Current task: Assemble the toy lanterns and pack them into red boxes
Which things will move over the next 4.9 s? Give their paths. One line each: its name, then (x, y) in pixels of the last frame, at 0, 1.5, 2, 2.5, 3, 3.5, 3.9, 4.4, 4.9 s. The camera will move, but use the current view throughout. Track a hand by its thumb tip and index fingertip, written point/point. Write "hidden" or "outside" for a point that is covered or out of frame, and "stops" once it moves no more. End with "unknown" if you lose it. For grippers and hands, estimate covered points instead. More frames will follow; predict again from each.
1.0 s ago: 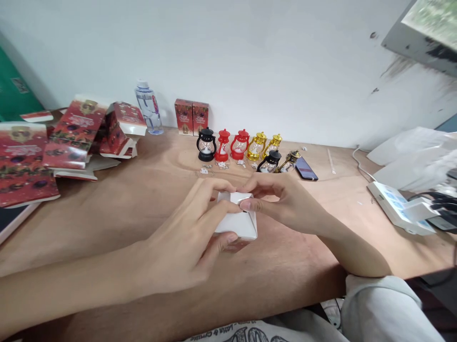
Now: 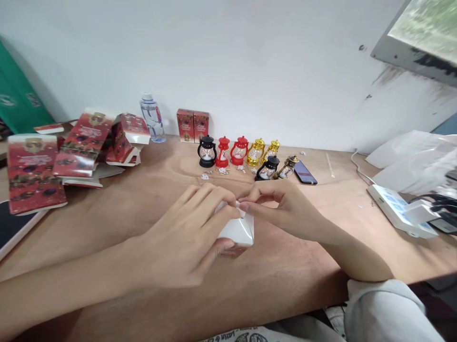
red lantern box: (237, 230) (228, 174) (216, 189) (227, 178) (220, 120) (213, 127) stops
black toy lantern: (268, 170) (268, 170) (268, 170) (268, 170) (268, 170) (268, 170) (268, 170) (264, 172) (246, 194)
right hand: (239, 207)/(247, 217) (253, 156)/(247, 163) (240, 175)/(227, 173) (227, 176)/(221, 150) (219, 121)/(225, 94) (211, 123)/(213, 117) (230, 106)/(232, 90) (271, 174)/(262, 164) (253, 179)/(249, 179)

